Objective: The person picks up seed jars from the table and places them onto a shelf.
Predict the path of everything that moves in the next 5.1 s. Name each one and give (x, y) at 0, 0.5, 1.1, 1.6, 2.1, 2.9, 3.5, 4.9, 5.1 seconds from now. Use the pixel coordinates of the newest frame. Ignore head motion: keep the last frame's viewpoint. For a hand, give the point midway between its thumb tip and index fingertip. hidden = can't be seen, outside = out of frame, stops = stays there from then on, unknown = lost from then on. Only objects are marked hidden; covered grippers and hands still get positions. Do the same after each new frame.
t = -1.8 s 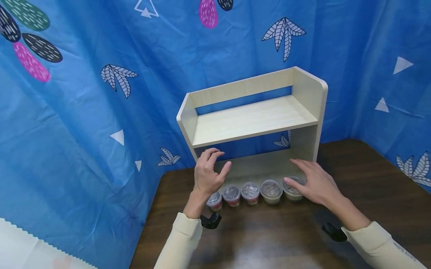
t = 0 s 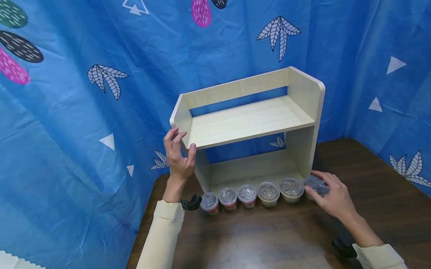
left hand: (187, 138) (182, 134) (179, 129) (178, 125) stops
right hand: (311, 182) (318, 185) (321, 187) stops

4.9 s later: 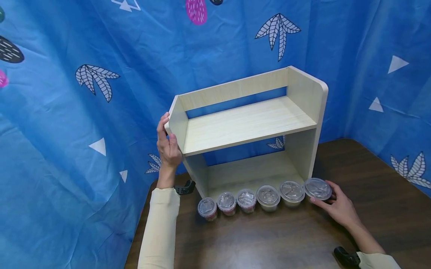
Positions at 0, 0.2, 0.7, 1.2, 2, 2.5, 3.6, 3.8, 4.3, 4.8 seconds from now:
clear lidded jar of yellow seeds: (317, 191) (317, 190) (317, 190) (321, 190) (324, 189) (326, 185) (326, 178) (326, 177) (321, 175) (323, 169)
right hand: (322, 191) (323, 191) (324, 192) (328, 191) (331, 188) (333, 184) (333, 177) (332, 175) (328, 174) (328, 168)

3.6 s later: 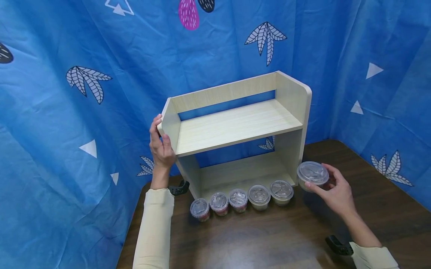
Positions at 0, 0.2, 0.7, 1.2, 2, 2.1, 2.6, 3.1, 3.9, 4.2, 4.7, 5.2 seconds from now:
clear lidded jar of yellow seeds: (312, 176) (312, 174) (308, 172) (308, 167) (307, 156) (307, 155) (304, 148) (301, 142) (296, 129) (295, 128) (291, 124) (287, 123)
right hand: (319, 174) (318, 173) (314, 171) (314, 165) (313, 153) (313, 152) (311, 145) (306, 139) (301, 125) (299, 123) (296, 120) (292, 118)

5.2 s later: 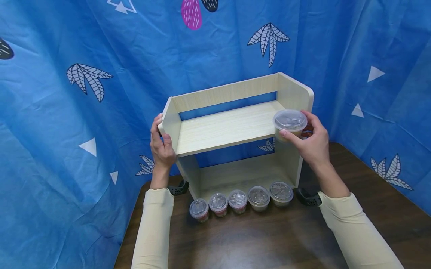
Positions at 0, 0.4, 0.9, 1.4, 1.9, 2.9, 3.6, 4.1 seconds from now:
clear lidded jar of yellow seeds: (290, 125) (288, 123) (285, 121) (282, 120) (280, 118) (277, 116) stops
right hand: (294, 120) (293, 119) (289, 116) (287, 115) (283, 113) (280, 111) (283, 109) (288, 111)

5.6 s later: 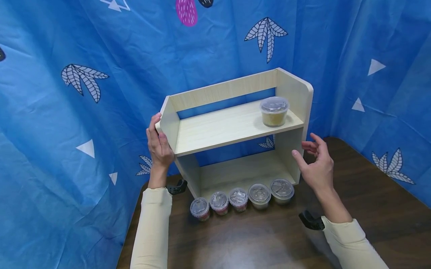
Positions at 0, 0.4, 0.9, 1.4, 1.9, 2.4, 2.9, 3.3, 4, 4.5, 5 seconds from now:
right hand: (305, 143) (306, 152) (305, 164) (306, 171) (305, 175) (301, 179) (298, 184) (295, 186) (290, 188) (288, 189) (286, 190)

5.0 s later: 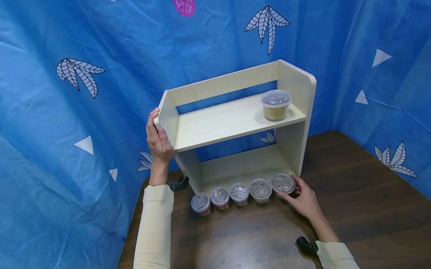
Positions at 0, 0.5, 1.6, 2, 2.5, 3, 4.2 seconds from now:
clear lidded jar of pale seeds: (283, 185) (283, 185) (283, 185) (285, 184) (285, 181) (284, 178) (280, 173)
right hand: (287, 185) (288, 185) (288, 185) (290, 184) (290, 181) (290, 178) (285, 172)

